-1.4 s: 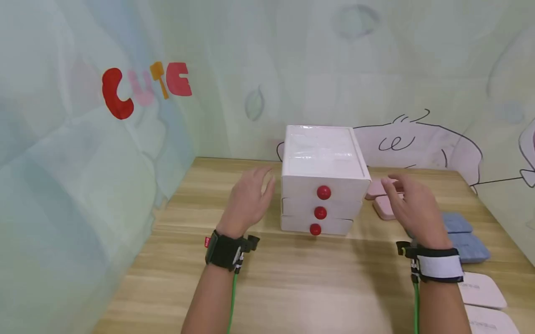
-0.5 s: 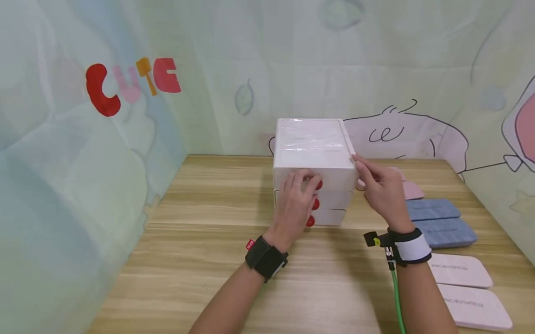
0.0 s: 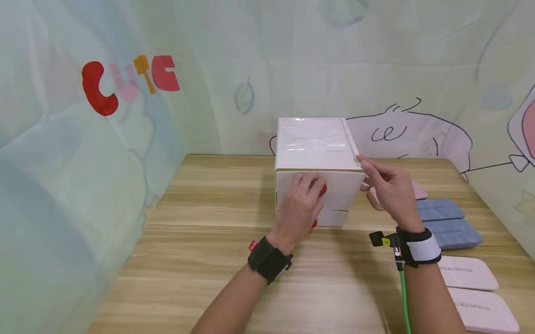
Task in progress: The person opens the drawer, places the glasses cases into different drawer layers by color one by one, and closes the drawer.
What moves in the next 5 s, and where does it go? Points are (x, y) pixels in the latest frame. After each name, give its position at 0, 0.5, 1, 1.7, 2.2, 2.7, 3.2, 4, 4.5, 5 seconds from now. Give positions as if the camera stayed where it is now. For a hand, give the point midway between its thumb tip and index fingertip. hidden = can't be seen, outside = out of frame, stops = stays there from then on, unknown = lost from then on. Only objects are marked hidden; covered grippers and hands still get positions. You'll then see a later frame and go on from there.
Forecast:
white plastic drawer with red knob: (320, 184) (321, 184) (322, 187) (322, 190) (322, 193) (323, 196) (324, 199) (325, 203) (326, 206) (326, 208)
left hand: (313, 189) (313, 195) (313, 200) (315, 207) (315, 211) (315, 215) (317, 222) (316, 231) (320, 237) (317, 242)

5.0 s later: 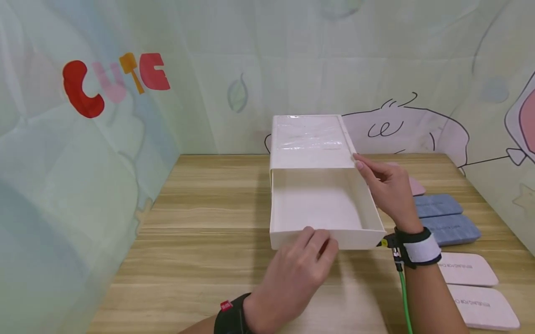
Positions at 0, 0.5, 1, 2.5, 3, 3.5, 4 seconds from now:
left hand: (316, 244) (318, 251) (319, 257) stops
right hand: (345, 160) (344, 160) (344, 161) (392, 213) (412, 241) (420, 266) (425, 292)

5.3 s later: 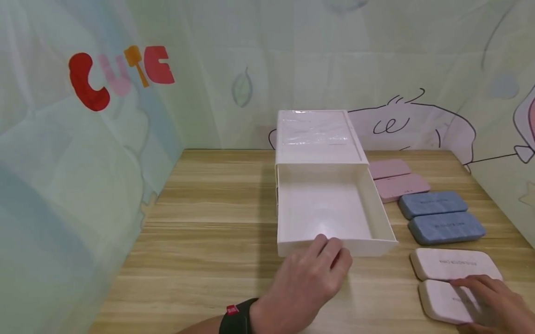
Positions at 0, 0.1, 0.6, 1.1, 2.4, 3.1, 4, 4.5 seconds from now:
white glasses case: (462, 302) (462, 302) (463, 302) (463, 296) (456, 258) (454, 240) (429, 219) (405, 211)
right hand: (439, 301) (438, 301) (438, 300) (437, 294) (429, 257) (432, 239) (407, 225) (385, 217)

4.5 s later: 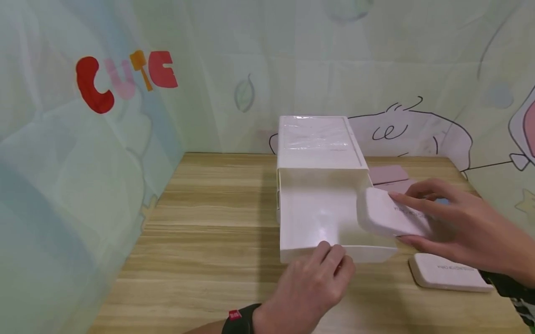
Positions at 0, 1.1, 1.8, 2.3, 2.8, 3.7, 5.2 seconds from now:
white glasses case: (405, 215) (372, 204) (352, 197) (338, 192) (328, 197) (328, 203) (325, 198)
right hand: (385, 221) (353, 209) (333, 201) (319, 196) (308, 202) (306, 207) (314, 204)

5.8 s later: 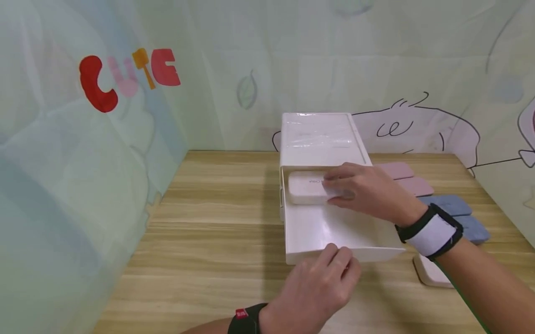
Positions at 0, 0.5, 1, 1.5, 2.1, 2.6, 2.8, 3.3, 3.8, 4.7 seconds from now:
white glasses case: (445, 273) (445, 273) (445, 273) (445, 273) (445, 273) (445, 273) (445, 273) (445, 273) (445, 273) (457, 273)
right hand: (317, 195) (314, 193) (318, 195) (349, 192) (392, 204) (414, 217) (420, 226) (424, 245) (427, 259) (433, 271)

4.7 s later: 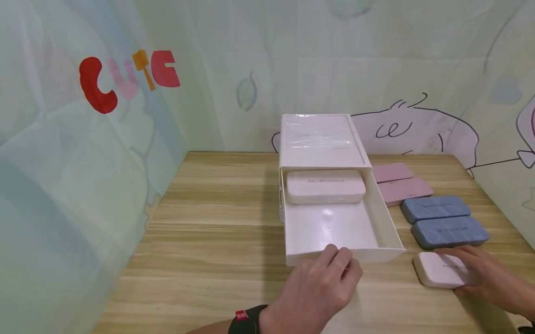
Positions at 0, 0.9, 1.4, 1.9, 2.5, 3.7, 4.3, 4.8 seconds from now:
white glasses case: (456, 271) (458, 262) (456, 252) (454, 242) (450, 230) (433, 215) (428, 207) (407, 205)
right hand: (433, 271) (432, 263) (433, 252) (431, 243) (430, 233) (422, 219) (415, 213) (394, 213)

